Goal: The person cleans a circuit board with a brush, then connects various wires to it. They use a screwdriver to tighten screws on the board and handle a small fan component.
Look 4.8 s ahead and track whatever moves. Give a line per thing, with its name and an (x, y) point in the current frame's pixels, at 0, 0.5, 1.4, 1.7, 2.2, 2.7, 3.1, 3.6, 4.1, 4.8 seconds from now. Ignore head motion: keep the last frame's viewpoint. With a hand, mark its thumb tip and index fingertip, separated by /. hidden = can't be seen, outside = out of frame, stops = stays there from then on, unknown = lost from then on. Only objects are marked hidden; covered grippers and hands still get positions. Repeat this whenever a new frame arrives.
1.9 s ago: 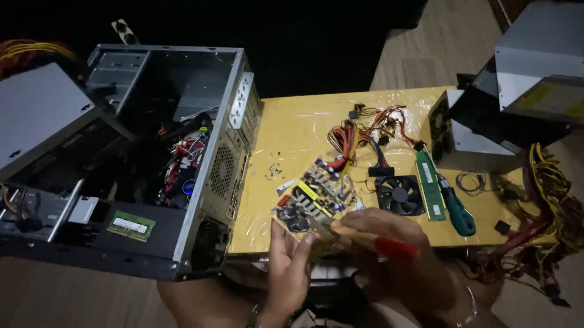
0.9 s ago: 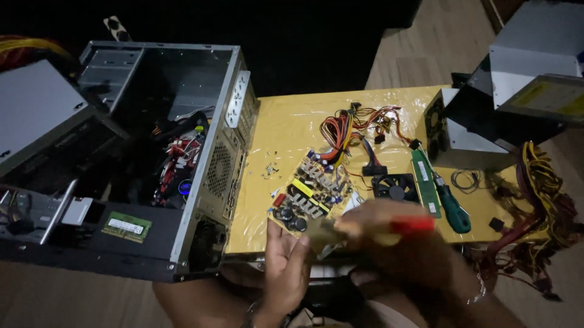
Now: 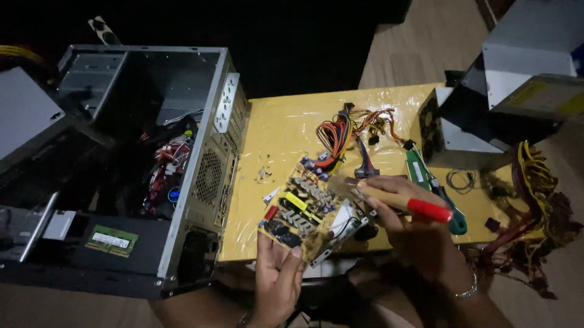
power supply circuit board: (299, 206) (302, 210) (308, 207) (309, 216) (316, 223) (317, 211) (318, 224) (313, 218) (302, 214) (297, 208)
paintbrush with red-tipped handle: (388, 199) (394, 210) (382, 236) (388, 254) (380, 261) (346, 279) (372, 175) (389, 155) (396, 196) (379, 213)
left hand: (297, 247)/(272, 213) (297, 248)/(275, 214) (302, 243)/(287, 204) (314, 258)/(293, 210) (290, 260)/(301, 208) (304, 249)/(293, 210) (291, 256)/(302, 213) (310, 251)/(291, 215) (294, 242)/(279, 209) (290, 245)/(261, 212)
right hand: (374, 200)/(367, 187) (369, 211)/(367, 194) (349, 234)/(351, 218) (339, 284)/(348, 236) (325, 292)/(326, 283) (323, 294)/(320, 293) (376, 175)/(348, 180) (387, 167)/(366, 156) (371, 195)/(370, 178) (365, 213)/(358, 209)

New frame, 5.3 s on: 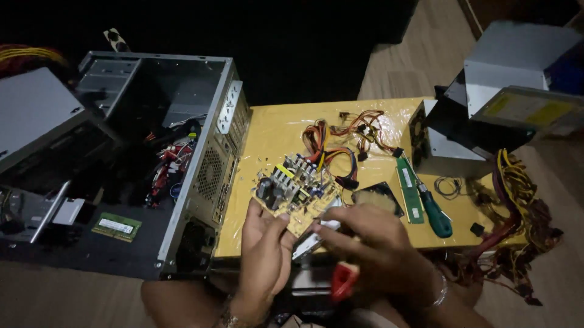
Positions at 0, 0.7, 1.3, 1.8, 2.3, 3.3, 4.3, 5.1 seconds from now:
power supply circuit board: (296, 191) (343, 158) (346, 160) (348, 169) (336, 165) (338, 169) (341, 175) (341, 164)
paintbrush with red-tipped handle: (356, 246) (418, 175) (414, 180) (421, 191) (393, 199) (416, 184) (392, 166) (345, 217)
left hand: (286, 215)/(275, 194) (319, 209)/(289, 170) (314, 187)/(307, 174) (316, 188)/(313, 165) (316, 190)/(312, 160) (315, 197)/(307, 165) (322, 201)/(312, 173) (322, 208)/(312, 166)
right hand: (312, 258)/(316, 231) (383, 159)/(389, 157) (392, 162)/(392, 169) (390, 182)/(390, 172) (371, 181)/(378, 169) (388, 164)/(393, 151) (362, 162)/(372, 152) (326, 220)/(332, 193)

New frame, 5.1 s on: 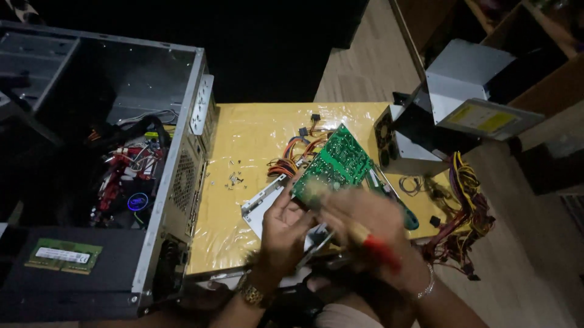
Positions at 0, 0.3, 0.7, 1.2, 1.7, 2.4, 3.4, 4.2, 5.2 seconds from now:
power supply circuit board: (332, 169) (333, 173) (330, 179) (328, 180) (325, 175) (315, 181) (313, 183) (318, 197) (277, 217)
paintbrush with red-tipped handle: (351, 225) (346, 249) (377, 199) (376, 192) (377, 220) (436, 212) (374, 187) stops
left hand: (317, 215)/(301, 171) (317, 221)/(300, 176) (313, 212)/(301, 176) (315, 212)/(305, 177) (312, 210)/(300, 177) (299, 215)/(285, 199) (301, 211)/(288, 193) (303, 231)/(291, 225) (244, 236)/(251, 220)
right hand: (333, 229)/(331, 200) (327, 244)/(318, 237) (350, 198)/(342, 188) (349, 168)/(362, 156) (349, 211)/(346, 206) (412, 209)/(425, 197) (364, 197)/(360, 175) (359, 209)/(359, 199) (289, 267)/(279, 242)

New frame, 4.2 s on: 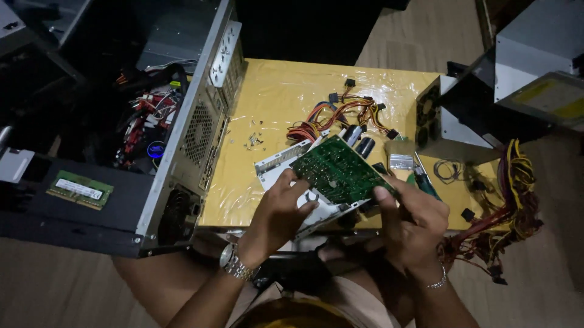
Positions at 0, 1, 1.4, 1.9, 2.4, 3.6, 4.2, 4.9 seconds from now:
power supply circuit board: (339, 171) (292, 186) (294, 193) (294, 187) (297, 188) (303, 183) stops
small black cable grommet: hidden (240, 183) (240, 183) (240, 183) (240, 183) (240, 183) (241, 181) (287, 151)
left hand: (316, 204)/(305, 196) (254, 200)/(264, 185) (276, 209)/(260, 180) (278, 200)/(255, 171) (280, 202)/(256, 173) (282, 204)/(263, 181) (250, 197)/(245, 182) (287, 162)/(287, 147)
right hand: (379, 190)/(382, 179) (294, 238)/(287, 212) (353, 206)/(350, 184) (330, 148)/(338, 136) (317, 145)/(325, 137) (322, 131)/(321, 127) (324, 133)/(329, 141) (319, 162)/(318, 152)

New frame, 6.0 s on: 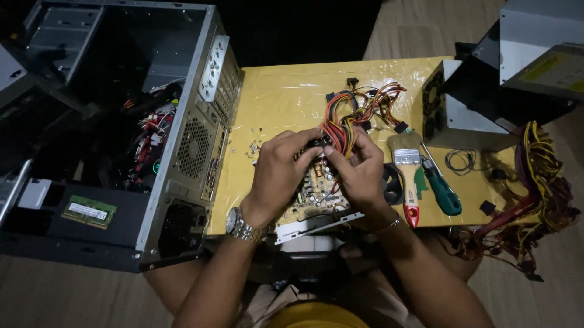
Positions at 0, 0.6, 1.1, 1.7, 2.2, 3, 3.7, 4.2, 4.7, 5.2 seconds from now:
bundle of colored power supply wires: (351, 114) (352, 113) (353, 112) (354, 112) (359, 111) (351, 114) (329, 106) (327, 106) (329, 107) (319, 108)
left hand: (320, 151)/(323, 132) (320, 149)/(320, 126) (319, 145)/(322, 129) (318, 150)/(323, 137) (320, 154)/(327, 137) (322, 156)/(325, 139) (313, 151)/(316, 133) (309, 153)/(317, 139) (306, 147)/(318, 127) (310, 155)/(318, 131)
right hand: (321, 146)/(331, 142) (323, 142)/(333, 141) (333, 134)/(339, 138) (327, 137)/(337, 137) (330, 142)/(339, 142) (332, 138)/(356, 117) (322, 148)/(315, 135) (320, 148)/(319, 144) (317, 145)/(308, 141) (314, 144)/(304, 138)

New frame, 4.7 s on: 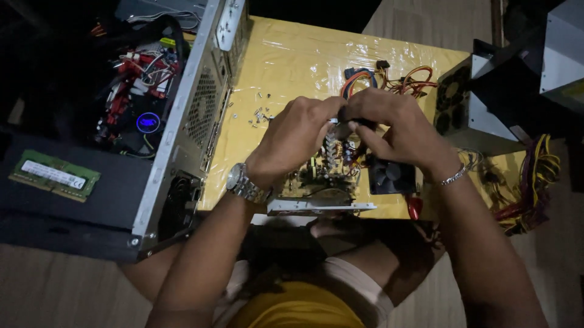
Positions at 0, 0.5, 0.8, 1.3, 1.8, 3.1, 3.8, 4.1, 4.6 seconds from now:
bundle of colored power supply wires: (372, 84) (363, 84) (359, 80) (348, 80) (351, 83) (368, 83) (376, 84) (390, 86) (400, 97)
left hand: (330, 125)/(350, 105) (336, 136)/(350, 110) (335, 129)/(344, 104) (324, 135)/(326, 132) (335, 123)/(337, 122) (345, 136)/(347, 110) (345, 139)/(351, 114) (335, 140)/(337, 127) (335, 142)/(343, 125)
right hand: (348, 126)/(338, 120) (347, 124)/(338, 115) (342, 128)/(343, 113) (337, 129)/(334, 123) (347, 130)/(342, 114) (350, 134)/(356, 122) (356, 132)/(355, 120) (363, 130)/(359, 116) (392, 124)/(391, 121)

